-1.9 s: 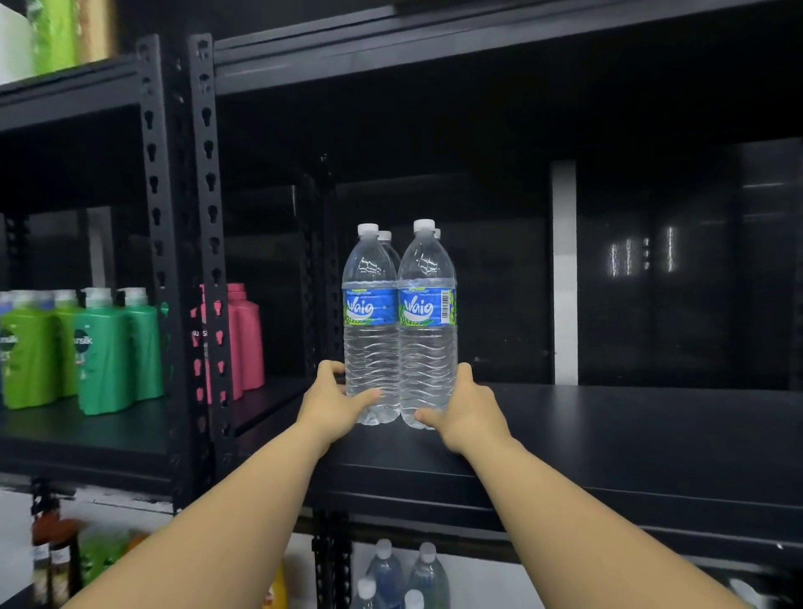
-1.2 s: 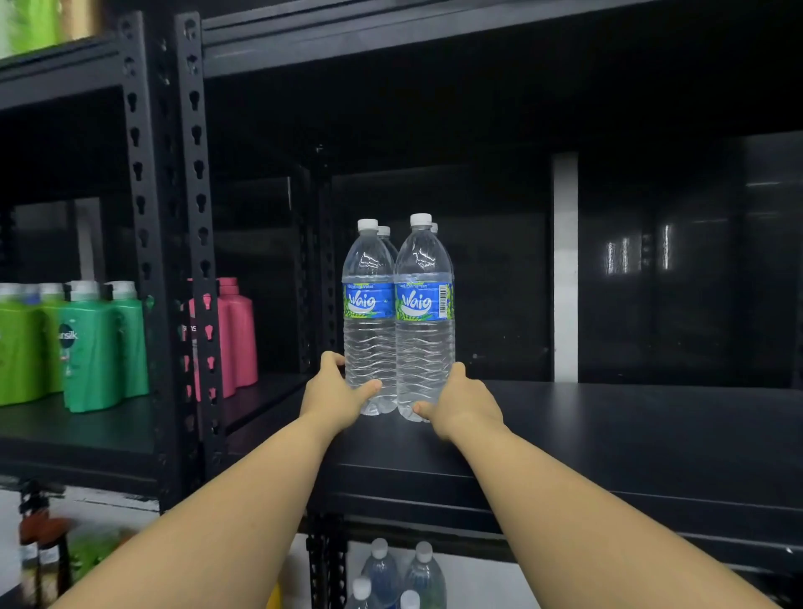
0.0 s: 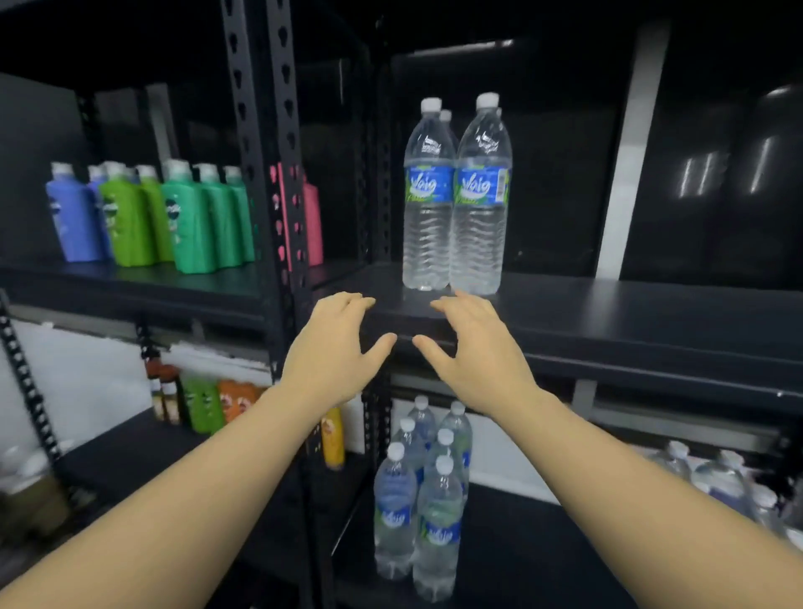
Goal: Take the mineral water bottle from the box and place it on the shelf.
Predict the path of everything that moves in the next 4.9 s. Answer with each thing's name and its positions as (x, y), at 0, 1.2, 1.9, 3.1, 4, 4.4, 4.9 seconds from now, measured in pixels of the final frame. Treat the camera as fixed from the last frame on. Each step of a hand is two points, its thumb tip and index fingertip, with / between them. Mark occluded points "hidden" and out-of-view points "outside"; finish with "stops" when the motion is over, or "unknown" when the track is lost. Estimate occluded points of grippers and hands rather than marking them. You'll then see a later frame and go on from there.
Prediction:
clear water bottle with blue label: hidden outside outside outside (406, 266) (421, 208) (442, 209)
clear water bottle with blue label: hidden outside outside outside (501, 240) (508, 176) (515, 199)
left hand: (393, 333)/(370, 298) outside outside (387, 558)/(376, 544) (432, 107)/(420, 118) (450, 59)/(439, 73) (461, 78)/(457, 82)
right hand: (417, 336)/(434, 300) outside outside (437, 541)/(462, 545) (473, 68)/(489, 92) (503, 28)/(515, 47) (491, 87)/(508, 92)

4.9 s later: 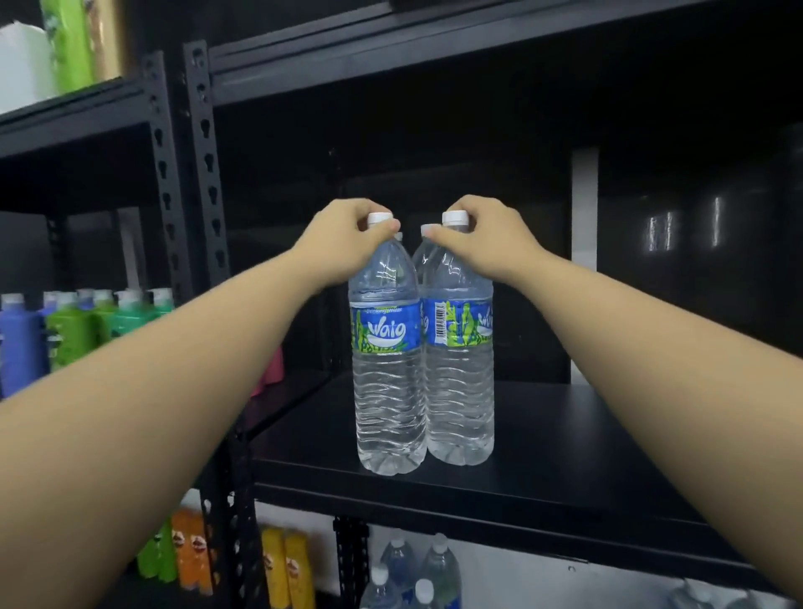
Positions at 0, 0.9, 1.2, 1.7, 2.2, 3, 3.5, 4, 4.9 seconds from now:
clear water bottle with blue label: (388, 345) (387, 348) (388, 347) (375, 347) (359, 343) (363, 340) (361, 340) (370, 342) (370, 342)
clear water bottle with blue label: (459, 340) (457, 343) (457, 342) (452, 343) (429, 342) (425, 342) (422, 341) (437, 357) (437, 357)
left hand: (394, 222)/(392, 223) (402, 349)/(344, 289) (408, 374)/(350, 305) (403, 395)/(340, 324) (381, 396)/(335, 339) (382, 408)/(348, 367) (379, 404)/(353, 362) (357, 552)/(323, 477) outside
right hand: (424, 230)/(444, 229) (439, 365)/(486, 301) (433, 399)/(483, 333) (426, 424)/(476, 353) (411, 421)/(456, 362) (411, 426)/(449, 371) (404, 429)/(449, 371) (413, 537)/(446, 451) outside

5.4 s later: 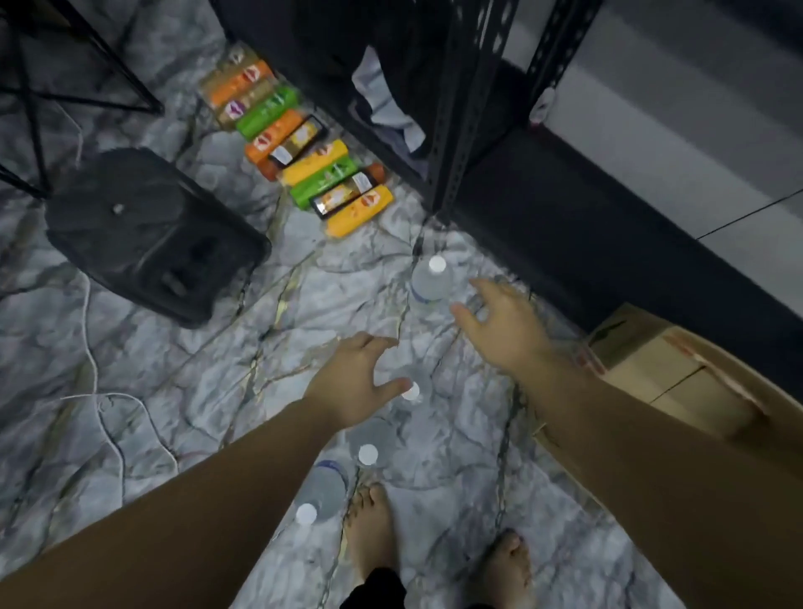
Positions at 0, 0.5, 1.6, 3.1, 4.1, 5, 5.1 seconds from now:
clear water bottle with blue label: (412, 384) (402, 381) (615, 331) hidden hidden hidden hidden
clear water bottle with blue label: (430, 280) (428, 294) outside hidden hidden hidden hidden
left hand: (409, 382)/(393, 341) (406, 395)/(409, 373) (582, 197)/(527, 200) unknown
right hand: (454, 307)/(470, 283) (424, 284)/(427, 263) outside unknown

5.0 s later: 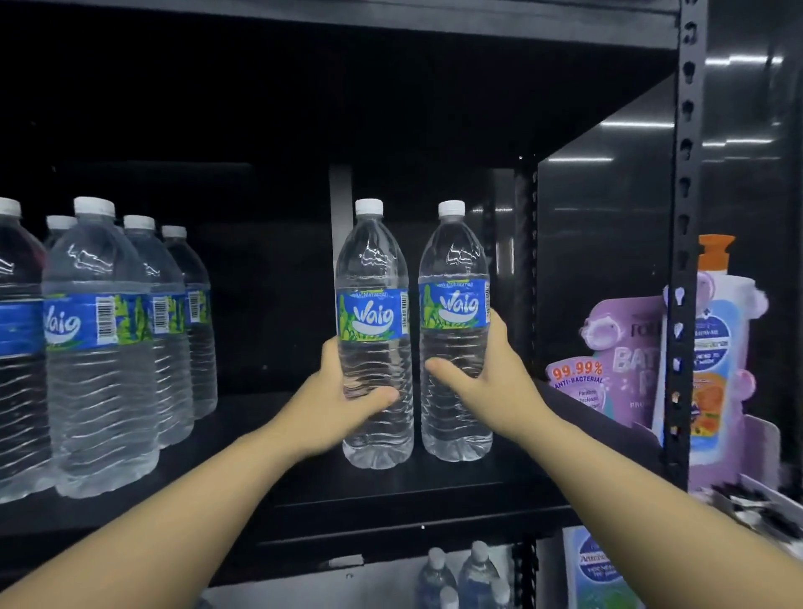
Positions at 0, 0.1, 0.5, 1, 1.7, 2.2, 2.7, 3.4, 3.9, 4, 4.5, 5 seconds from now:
clear water bottle with blue label: (374, 335) (375, 335) (394, 327) (399, 318) (401, 316) (401, 317) stops
clear water bottle with blue label: (454, 331) (455, 330) (456, 324) (449, 315) (450, 315) (450, 314) (459, 314) stops
left hand: (397, 388)/(362, 339) (396, 394)/(362, 341) (413, 380)/(385, 331) (420, 360)/(390, 325) (418, 360)/(401, 336) (402, 392)/(377, 365) (343, 480)/(311, 424) unknown
right hand: (430, 364)/(464, 306) (434, 379)/(468, 312) (441, 368)/(469, 310) (435, 353)/(462, 310) (434, 353)/(464, 315) (439, 383)/(466, 368) (385, 466)/(411, 416) outside unknown

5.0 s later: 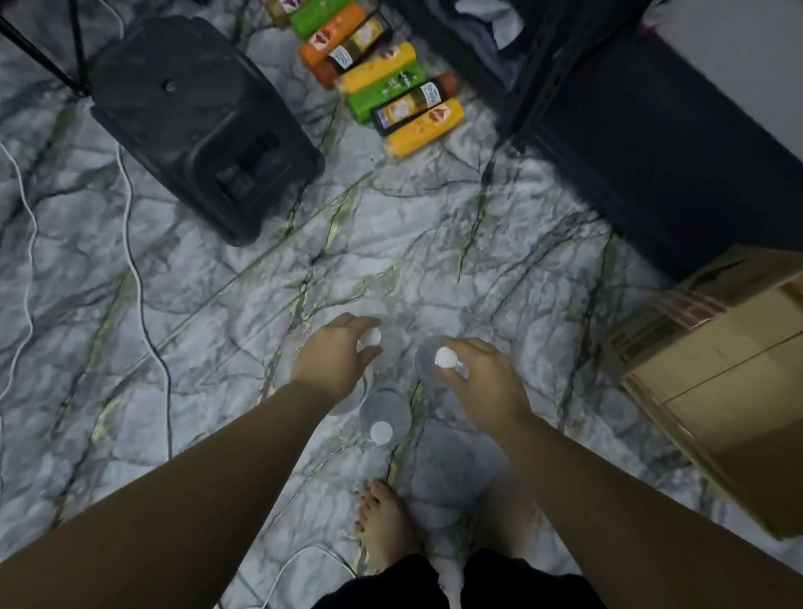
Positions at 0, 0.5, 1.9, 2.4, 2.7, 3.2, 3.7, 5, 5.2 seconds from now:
clear water bottle with blue label: (378, 342) (395, 325) hidden hidden hidden hidden hidden hidden hidden
clear water bottle with blue label: (439, 360) (437, 337) hidden hidden hidden hidden hidden hidden hidden
left hand: (378, 349)/(374, 324) (404, 312)/(395, 288) unknown
right hand: (442, 371)/(443, 345) (426, 309)/(436, 302) unknown

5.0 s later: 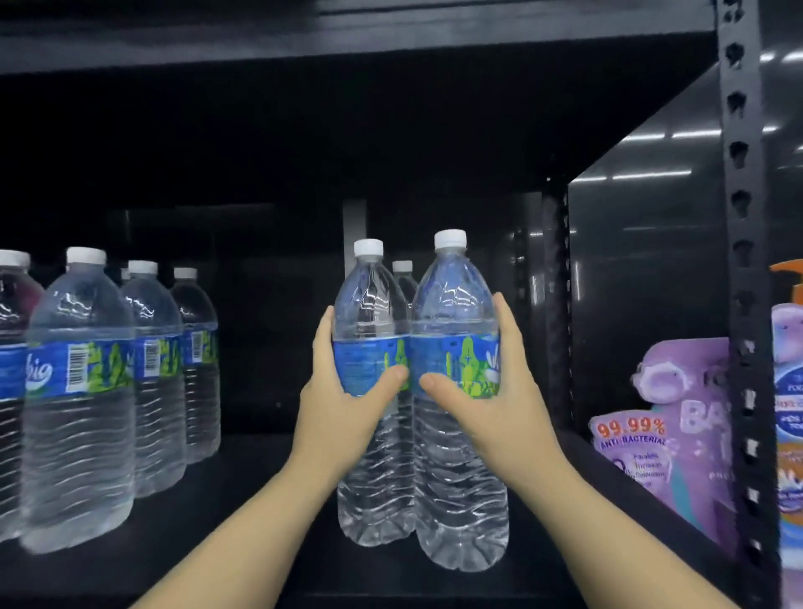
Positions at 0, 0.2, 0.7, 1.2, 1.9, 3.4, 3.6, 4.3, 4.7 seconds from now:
clear water bottle with blue label: (373, 394) (370, 394) (373, 396) (374, 396) (380, 387) (397, 376) (397, 376) (400, 383) (400, 383)
clear water bottle with blue label: (457, 401) (454, 400) (462, 397) (464, 394) (477, 386) (466, 373) (466, 373) (477, 379) (477, 379)
left hand: (403, 373)/(343, 304) (404, 404)/(356, 360) (393, 436)/(381, 386) (395, 444)/(375, 398) (401, 440)/(367, 386) (411, 441)/(382, 403) (411, 439)/(380, 398) (372, 512)/(337, 461) outside
right hand: (424, 386)/(494, 292) (423, 426)/(488, 326) (449, 432)/(492, 359) (437, 445)/(498, 368) (459, 443)/(507, 386) (452, 460)/(491, 408) (455, 460)/(494, 401) (439, 515)/(471, 448) outside

